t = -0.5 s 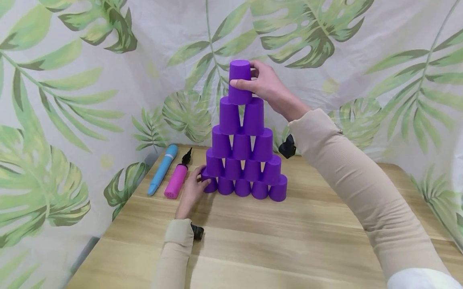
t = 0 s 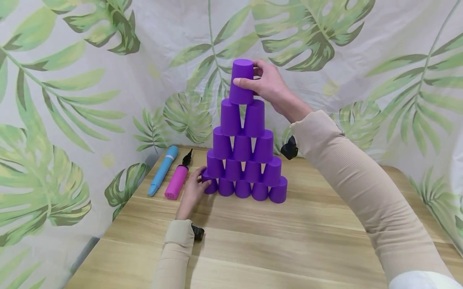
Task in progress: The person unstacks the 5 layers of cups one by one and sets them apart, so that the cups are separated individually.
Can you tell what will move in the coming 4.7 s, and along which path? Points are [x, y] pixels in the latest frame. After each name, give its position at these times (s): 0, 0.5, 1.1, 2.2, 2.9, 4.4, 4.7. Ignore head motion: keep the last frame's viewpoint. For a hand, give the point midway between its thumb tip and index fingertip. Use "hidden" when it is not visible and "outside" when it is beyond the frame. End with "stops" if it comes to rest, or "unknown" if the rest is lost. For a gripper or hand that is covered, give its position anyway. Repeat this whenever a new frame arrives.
purple plastic cup: [242, 81] [267, 71] [319, 105] [385, 183] [391, 192] [384, 189] [384, 189]
right hand: [231, 74] [258, 63] [310, 98] [377, 174] [384, 184] [298, 120] [270, 106]

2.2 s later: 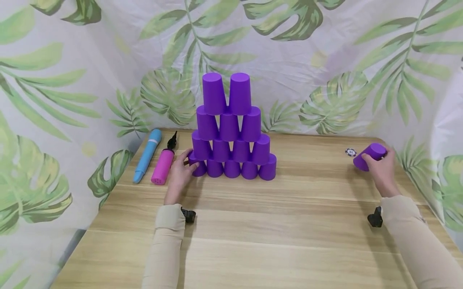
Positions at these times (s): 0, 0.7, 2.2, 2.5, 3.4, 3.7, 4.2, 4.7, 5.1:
purple plastic cup: [370, 157] [375, 165] stops
purple plastic cup: [240, 94] [240, 94] [240, 94] [240, 94] [239, 95] [239, 95] [266, 83] [333, 93] [346, 135]
right hand: [362, 149] [369, 159] [285, 97] [254, 82] [230, 83] [229, 86] [257, 74] [326, 85] [338, 127]

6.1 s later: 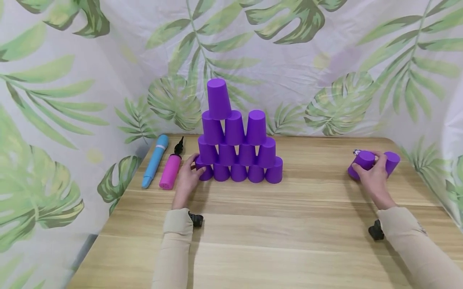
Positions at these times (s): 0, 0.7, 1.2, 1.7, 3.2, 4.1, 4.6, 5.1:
purple plastic cup: [219, 99] [219, 99] [219, 99] [219, 99] [219, 99] [220, 98] [220, 98] [226, 86]
right hand: [354, 157] [357, 159] [357, 158] [357, 157] [235, 71] [211, 89] [210, 93] [215, 89]

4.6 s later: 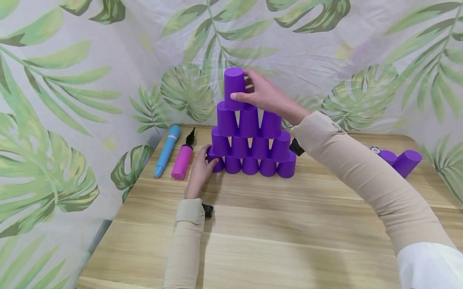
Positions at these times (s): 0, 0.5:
purple plastic cup: [234, 89] [241, 77]

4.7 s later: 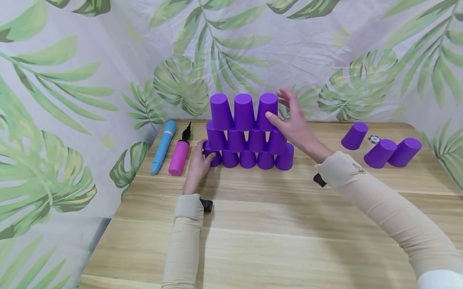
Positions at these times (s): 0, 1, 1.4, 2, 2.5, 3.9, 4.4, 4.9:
purple plastic cup: [267, 112] [270, 108] [293, 100] [318, 124] [343, 137] [347, 145] stops
right hand: [266, 102] [262, 102] [286, 96] [312, 118] [335, 131] [340, 139] [323, 122] [258, 97]

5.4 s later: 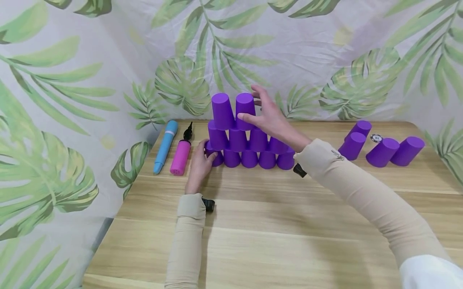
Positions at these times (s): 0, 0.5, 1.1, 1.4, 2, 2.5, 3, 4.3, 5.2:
purple plastic cup: [245, 112] [245, 111] [293, 109] [339, 114] [419, 138] [417, 165] [414, 168] stops
right hand: [237, 101] [235, 103] [285, 104] [331, 109] [413, 131] [410, 154] [408, 158] [421, 149] [305, 102]

